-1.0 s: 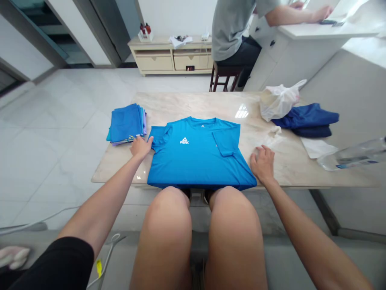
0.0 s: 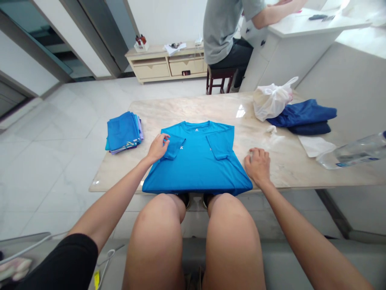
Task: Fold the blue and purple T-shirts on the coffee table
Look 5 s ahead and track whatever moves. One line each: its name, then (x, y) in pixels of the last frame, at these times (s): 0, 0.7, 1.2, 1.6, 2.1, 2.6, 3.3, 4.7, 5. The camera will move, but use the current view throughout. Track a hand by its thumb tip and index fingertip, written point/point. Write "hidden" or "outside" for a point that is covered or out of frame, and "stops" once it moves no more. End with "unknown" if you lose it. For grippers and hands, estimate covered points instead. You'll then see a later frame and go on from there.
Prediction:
left hand: (169, 141)/(171, 138) (183, 144)/(179, 143) (180, 147)/(178, 146) (181, 147)/(183, 147) (188, 147)/(186, 142) (186, 139)/(189, 139) (162, 129)/(162, 128) (150, 224)/(158, 200) (168, 271)/(153, 259)
right hand: (248, 156)/(249, 151) (248, 156)/(248, 152) (249, 156)/(249, 152) (248, 156)/(249, 152) (248, 156)/(248, 151) (248, 156)/(248, 151) (248, 156)/(249, 152) (244, 188)/(235, 176) (216, 272)/(243, 242)

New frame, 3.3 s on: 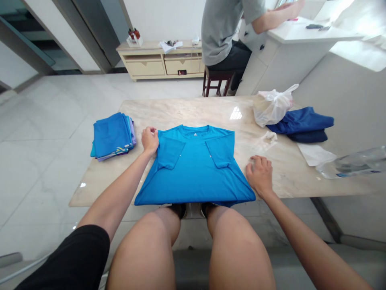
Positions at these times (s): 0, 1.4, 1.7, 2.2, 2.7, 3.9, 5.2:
left hand: (158, 133)/(158, 132) (145, 260)/(155, 224) outside outside outside outside outside
right hand: (250, 164)/(250, 159) (252, 205)/(239, 190) outside/(257, 275) outside/(254, 274) outside/(259, 274) outside/(257, 270) outside/(260, 271)

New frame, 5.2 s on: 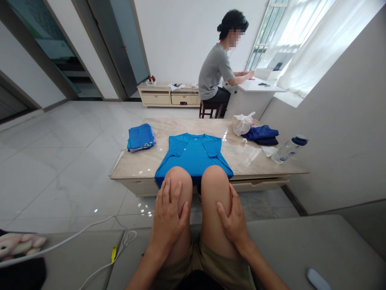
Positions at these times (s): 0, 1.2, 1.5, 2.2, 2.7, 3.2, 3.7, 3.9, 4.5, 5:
bright blue T-shirt with white print: (194, 156) (194, 156) (194, 156) (194, 166) (193, 154) stops
left hand: (183, 201)/(181, 181) (179, 197)/(177, 181) (168, 159)/(168, 161) (180, 142)/(176, 140) (179, 121)/(171, 122) (167, 146)/(168, 145) (161, 156)/(167, 156) (160, 161)/(165, 160) (163, 167)/(162, 167) (181, 169)/(181, 169)
right hand: (219, 202)/(229, 184) (221, 201)/(229, 184) (225, 167)/(224, 168) (212, 145)/(215, 141) (212, 117)/(216, 117) (222, 145)/(217, 143) (229, 154)/(224, 154) (231, 160)/(227, 160) (239, 168)/(240, 172) (207, 168)/(206, 169)

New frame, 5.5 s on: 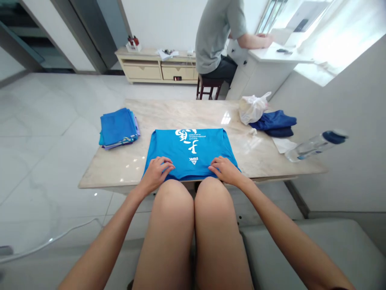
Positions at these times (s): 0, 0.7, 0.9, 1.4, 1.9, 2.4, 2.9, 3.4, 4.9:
bright blue T-shirt with white print: (191, 153) (191, 165) stops
left hand: (172, 166)/(173, 169) (180, 209)/(184, 193) (174, 210)/(177, 192) (173, 208)/(177, 191) (171, 208)/(175, 191) stops
right hand: (209, 167)/(209, 171) (205, 229)/(208, 203) (212, 232)/(218, 213) (211, 231)/(216, 213) (212, 231)/(218, 213) stops

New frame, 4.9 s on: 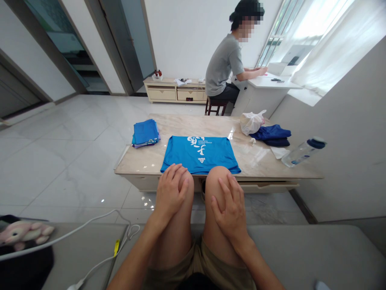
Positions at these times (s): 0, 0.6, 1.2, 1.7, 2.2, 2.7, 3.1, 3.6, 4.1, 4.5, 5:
bright blue T-shirt with white print: (200, 155) (200, 155) (200, 155) (200, 155) (199, 154) (203, 147) (207, 136) (207, 134) (203, 138) (193, 151) (190, 153)
left hand: (185, 178)/(187, 169) (185, 178)/(187, 169) (185, 178)/(187, 169) (185, 177)/(188, 169) (176, 163)/(173, 159) (180, 149)/(179, 143) (190, 132)/(191, 125) (227, 158)/(223, 152) (200, 153)/(200, 153) (176, 157)/(177, 160) (177, 141)/(175, 144)

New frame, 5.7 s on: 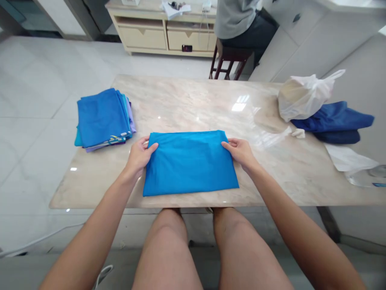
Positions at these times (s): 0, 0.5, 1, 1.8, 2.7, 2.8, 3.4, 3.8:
bright blue T-shirt with white print: (190, 163) (190, 160) (186, 154) (204, 164) (194, 173) (193, 173) (200, 179) (222, 193)
left hand: (162, 142)/(157, 137) (182, 156)/(182, 141) (170, 146)/(170, 134) (191, 162)/(190, 145) (174, 159)/(169, 159) (177, 156)/(170, 159) (177, 157)/(172, 153) (114, 143)/(115, 137)
right hand: (218, 142)/(220, 143) (209, 148)/(208, 135) (201, 167)/(197, 152) (229, 135)/(225, 125) (223, 169)/(225, 167) (220, 166)/(223, 169) (232, 160)/(239, 166) outside/(332, 165)

